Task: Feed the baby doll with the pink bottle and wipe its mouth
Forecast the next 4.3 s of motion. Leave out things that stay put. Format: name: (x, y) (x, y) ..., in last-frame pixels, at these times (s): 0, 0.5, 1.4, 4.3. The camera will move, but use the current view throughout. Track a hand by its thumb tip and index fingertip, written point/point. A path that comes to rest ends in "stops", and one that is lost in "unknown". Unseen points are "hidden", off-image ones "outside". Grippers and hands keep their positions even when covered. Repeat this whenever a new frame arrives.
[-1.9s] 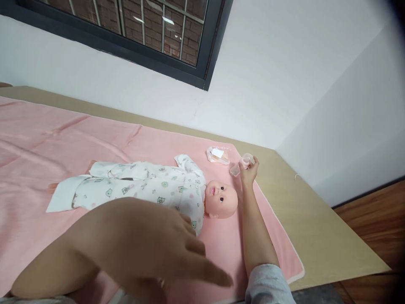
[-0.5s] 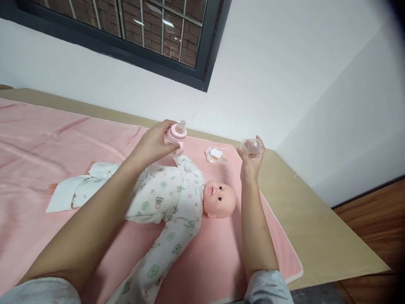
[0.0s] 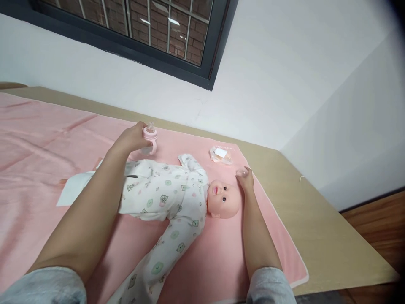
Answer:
left hand: (157, 141)/(149, 129) (150, 146)/(141, 137) (214, 163)/(218, 155) (233, 146)/(235, 147)
right hand: (237, 176)/(245, 167) (237, 171)/(246, 167) (246, 168)/(248, 166) unknown

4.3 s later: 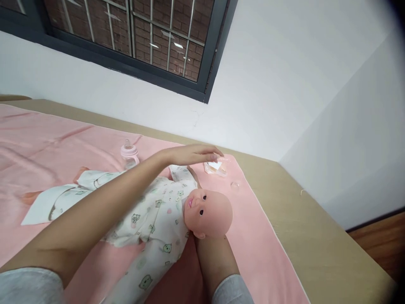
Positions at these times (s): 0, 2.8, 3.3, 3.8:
pink baby bottle: (130, 155) hidden (174, 194) (173, 194)

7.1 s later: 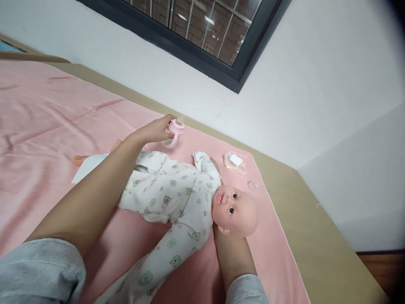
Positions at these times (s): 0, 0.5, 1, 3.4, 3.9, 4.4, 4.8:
pink baby bottle: (175, 133) (162, 135) hidden (164, 135) stops
baby doll in white pajamas: hidden (173, 193) (173, 192) hidden hidden (197, 205) (197, 205)
left hand: (173, 137)/(177, 122) (166, 134)/(158, 123) unknown

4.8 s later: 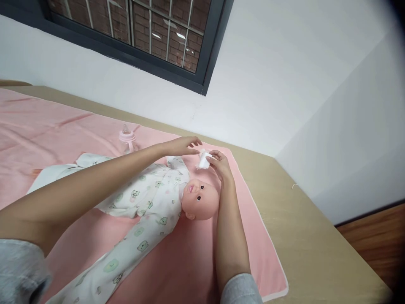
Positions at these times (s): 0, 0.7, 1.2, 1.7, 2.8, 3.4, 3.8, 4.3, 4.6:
white wipe: (204, 160) (187, 161) (185, 161) (181, 160) (183, 194) (183, 189) (186, 186) (192, 180) (193, 182)
left hand: (200, 153)/(202, 146) (185, 166)/(184, 162) (179, 161)/(182, 159) (177, 156)/(176, 153) (181, 186)/(178, 190) (182, 182)/(182, 187) (185, 180)/(189, 185) (186, 176)/(193, 184) (184, 177)/(194, 184)
right hand: (207, 157)/(210, 154) (194, 151)/(193, 143) (186, 151)/(188, 138) (189, 153)/(195, 135) (208, 167)/(209, 165) stops

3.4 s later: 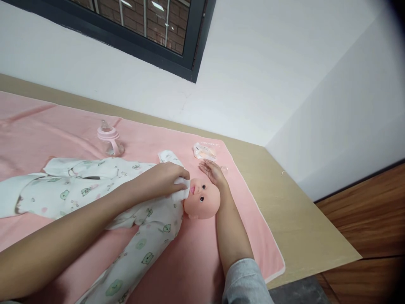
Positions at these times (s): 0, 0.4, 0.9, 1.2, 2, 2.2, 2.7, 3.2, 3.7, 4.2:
white wipe: (182, 189) (185, 185) (191, 178) (191, 180) (190, 181) (188, 188) (186, 194) (184, 191) (187, 184) (190, 177)
left hand: (182, 183)/(182, 189) (185, 181)/(189, 185) (186, 177)/(193, 184) (184, 178)/(195, 185) (184, 178)/(193, 184) (181, 183)/(189, 192) (185, 190)/(180, 196) (181, 187)/(175, 189) (187, 183)/(185, 188) (186, 177)/(192, 180)

